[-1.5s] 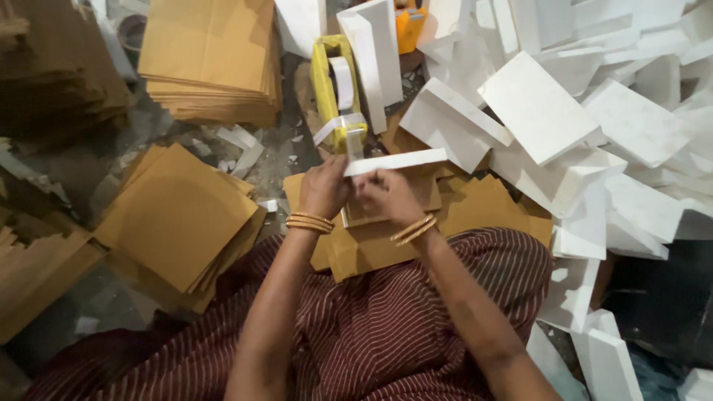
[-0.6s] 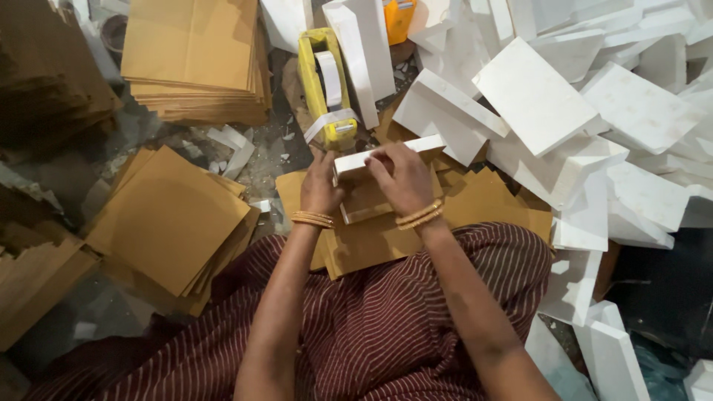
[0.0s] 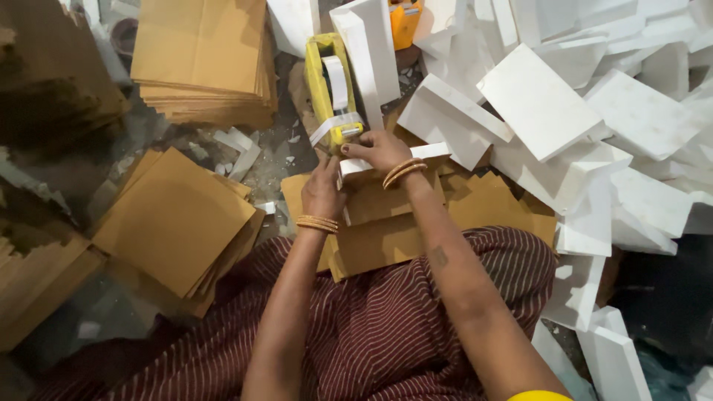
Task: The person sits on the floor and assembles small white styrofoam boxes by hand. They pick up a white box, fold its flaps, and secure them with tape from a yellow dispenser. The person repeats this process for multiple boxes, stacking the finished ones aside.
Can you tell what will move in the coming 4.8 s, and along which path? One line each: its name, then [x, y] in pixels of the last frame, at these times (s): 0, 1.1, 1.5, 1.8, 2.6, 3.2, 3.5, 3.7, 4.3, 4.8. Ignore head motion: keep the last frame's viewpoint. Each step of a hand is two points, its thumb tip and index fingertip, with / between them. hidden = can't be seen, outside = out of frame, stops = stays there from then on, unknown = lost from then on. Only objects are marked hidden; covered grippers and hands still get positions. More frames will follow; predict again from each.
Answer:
white foam corner piece lined with cardboard: [390, 178] [391, 198] [385, 198] [386, 197] [439, 161] hidden hidden hidden hidden hidden
white L-shaped foam piece: [368, 58] [368, 58] [368, 58] [368, 58] [368, 58] [368, 58] [368, 58] [368, 58] [404, 111] [364, 242]
creased brown cardboard sheet: hidden hidden hidden hidden [365, 223] [365, 223] [365, 223] [365, 223] [362, 222] [348, 195]
left hand: [349, 186]/[341, 158] [348, 210]/[340, 191] [352, 212]/[335, 184] [361, 209]/[343, 172] [315, 210]/[308, 194] [332, 232]/[317, 208] [334, 218]/[315, 187] [339, 217]/[323, 183] [337, 223]/[327, 180] [308, 206]/[305, 192]
right hand: [345, 147]/[357, 155] [355, 176]/[367, 162] [383, 204]/[374, 173] [387, 202]/[372, 177] [451, 172]/[468, 161] [247, 260]/[234, 242] [369, 119]/[382, 92] [357, 95]/[380, 68] [416, 185]/[430, 168] [369, 277]/[356, 258]

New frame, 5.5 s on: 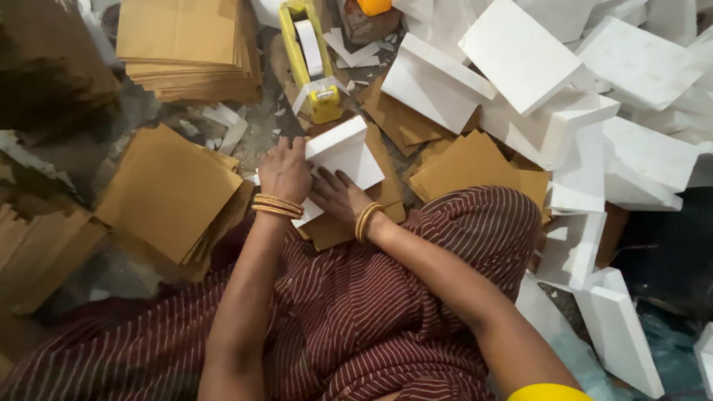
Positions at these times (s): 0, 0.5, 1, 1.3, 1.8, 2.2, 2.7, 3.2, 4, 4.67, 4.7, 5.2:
white L-shaped foam piece: [325, 167] [329, 163] [330, 172] [336, 170] [334, 166] [340, 165] [342, 160] [340, 154] [342, 160] [342, 159] [341, 157] [346, 143]
white L-shaped foam piece: [437, 82] [437, 82] [437, 82] [437, 74] outside [582, 38] stops
white foam corner block: [520, 55] [520, 55] [520, 55] [520, 55] [520, 55] [520, 55] [509, 67] [493, 63] [506, 63] [448, 75] stops
small brown cardboard sheet: hidden hidden hidden [426, 76] [426, 76] [426, 76] [407, 39] [387, 11] outside [304, 165] [305, 167] [313, 161]
left hand: [310, 164]/[302, 146] [310, 162]/[306, 139] [319, 163]/[308, 141] [322, 160]/[313, 141] [323, 159]/[309, 137] [328, 160]/[315, 144] [327, 157]/[315, 138] [327, 154]/[318, 134] [329, 155]/[320, 137] [337, 167]/[324, 144] [337, 166]/[324, 143] [327, 144]/[323, 147]
right hand: [324, 207]/[303, 185] [358, 141]/[371, 104] [343, 141]/[360, 104] [412, 85]/[434, 52] [527, 12]/[529, 15] [422, 98]/[429, 84] [425, 113]/[418, 67] [421, 103]/[410, 58] [425, 70]/[418, 55] [360, 188]/[349, 175] [353, 186]/[345, 175] [339, 173]/[332, 156]

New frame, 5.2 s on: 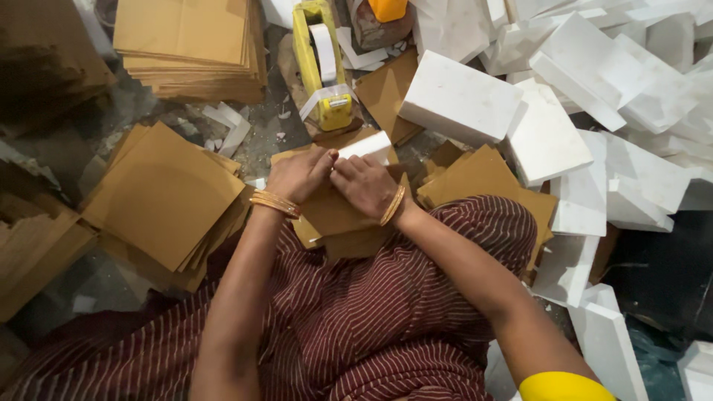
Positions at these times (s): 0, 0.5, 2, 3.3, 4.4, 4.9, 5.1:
white L-shaped foam piece: [351, 156] [350, 169] [333, 160] [328, 147] stops
small brown cardboard sheet: [340, 203] [344, 200] [320, 175] [309, 164] [315, 152] [312, 158] [316, 165]
left hand: [332, 156]/[326, 158] [341, 187]/[334, 154] [307, 171]/[298, 146] [315, 150]/[316, 137] [317, 164]/[313, 138] stops
right hand: [342, 186]/[335, 169] [371, 183]/[367, 125] [360, 165]/[363, 125] [359, 158]/[358, 160] [338, 116]/[337, 120] stops

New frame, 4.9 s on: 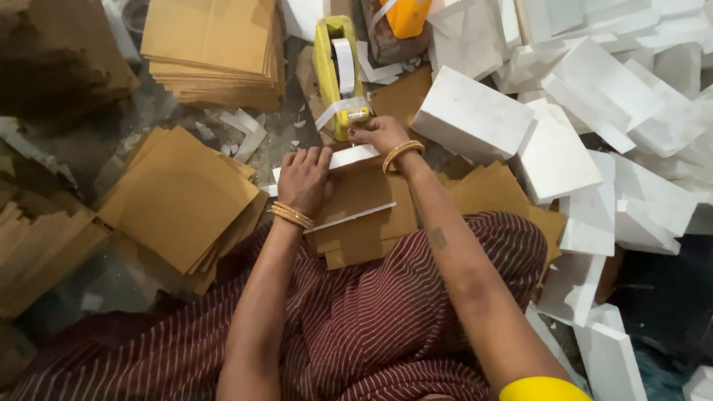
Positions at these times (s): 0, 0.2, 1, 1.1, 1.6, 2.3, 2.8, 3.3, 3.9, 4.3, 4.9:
white L-shaped foam piece: [340, 166] [339, 167] [360, 190] [359, 190] [361, 181] [370, 168] [380, 161] [382, 159] [378, 158] [378, 183] [380, 187]
small brown cardboard sheet: [353, 193] [354, 195] [368, 217] [365, 220] [365, 211] [372, 198] [388, 190] [394, 187] [373, 189] [374, 209] [366, 216]
left hand: [329, 178]/[328, 152] [328, 179]/[327, 153] [354, 198]/[354, 176] [348, 197]/[351, 174] [318, 190]/[316, 167] [326, 181]/[324, 161] [336, 172]/[332, 149] [350, 170]/[337, 148] [347, 172]/[332, 145] [340, 187]/[333, 175] [344, 196]/[327, 171]
right hand: [352, 135]/[354, 138] [355, 135]/[355, 136] [392, 164]/[397, 149] [390, 167]/[393, 148] [407, 184]/[394, 158] [359, 129]/[358, 128] [352, 182]/[349, 182] [352, 184]/[352, 183] [347, 135]/[358, 141] [347, 169]/[355, 165] [363, 200]/[355, 170]

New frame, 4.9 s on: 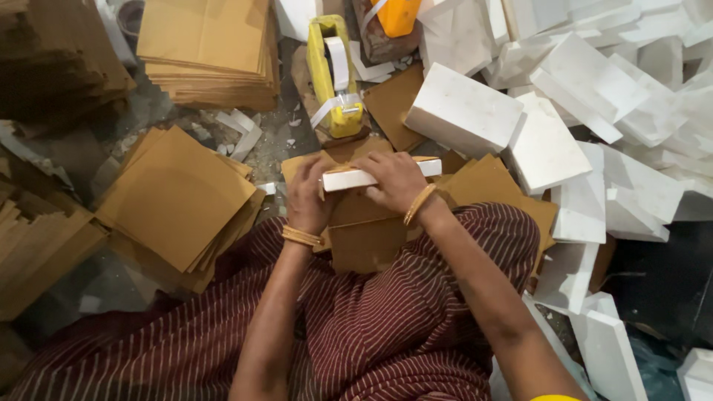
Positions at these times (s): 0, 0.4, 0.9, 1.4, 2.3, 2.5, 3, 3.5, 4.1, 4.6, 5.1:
white L-shaped foam piece: [379, 177] [366, 147] [341, 157] [338, 157] [341, 156] [342, 154] [347, 177] [349, 175] [358, 153] [390, 140] [387, 141]
small brown cardboard sheet: [365, 206] [380, 170] hidden hidden hidden hidden hidden hidden hidden hidden hidden
creased brown cardboard sheet: hidden hidden [359, 188] [354, 184] [356, 185] [357, 184] [361, 201] [363, 202] [366, 183] [401, 168] [402, 167]
left hand: [344, 188]/[327, 163] [345, 177]/[329, 148] [340, 172]/[336, 138] [337, 166]/[334, 143] [337, 163]/[336, 141] [340, 165]/[336, 141] [343, 178]/[348, 156] [352, 181]/[353, 159] [323, 169]/[324, 144] [348, 157]/[347, 135] [359, 157]/[343, 141]
right hand: [363, 189]/[354, 161] [397, 170]/[399, 159] [382, 129]/[388, 114] [363, 129]/[361, 131] [385, 135]/[377, 126] [358, 127]/[356, 132] [367, 156]/[360, 144] [375, 179]/[371, 154] [358, 98]/[357, 99] [360, 169]/[357, 166] [360, 171]/[359, 173]

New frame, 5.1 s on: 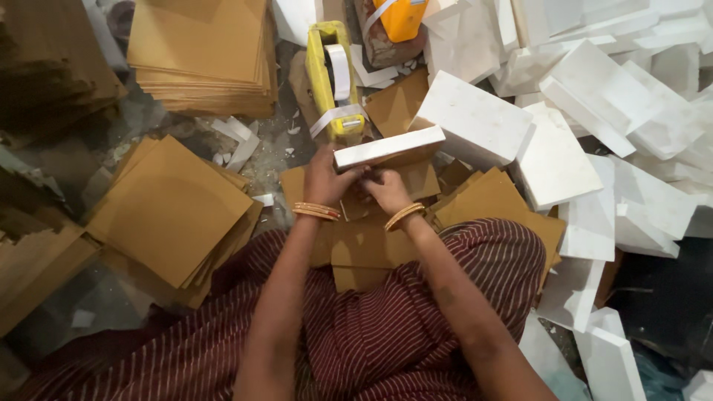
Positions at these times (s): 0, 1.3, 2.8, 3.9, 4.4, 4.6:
white L-shaped foam piece: [388, 153] [391, 163] [392, 186] [235, 183] hidden hidden
creased brown cardboard sheet: [403, 180] [380, 201] [376, 222] [297, 170] hidden hidden
left hand: [359, 170]/[342, 152] [345, 189]/[340, 159] [361, 208]/[349, 173] [322, 208]/[315, 193] [230, 199]/[211, 184] [221, 191]/[203, 176]
right hand: [360, 183]/[358, 184] [351, 143]/[360, 153] [397, 201]/[377, 173] [345, 230]/[351, 193] [403, 136]/[417, 100] [459, 121]/[485, 79]

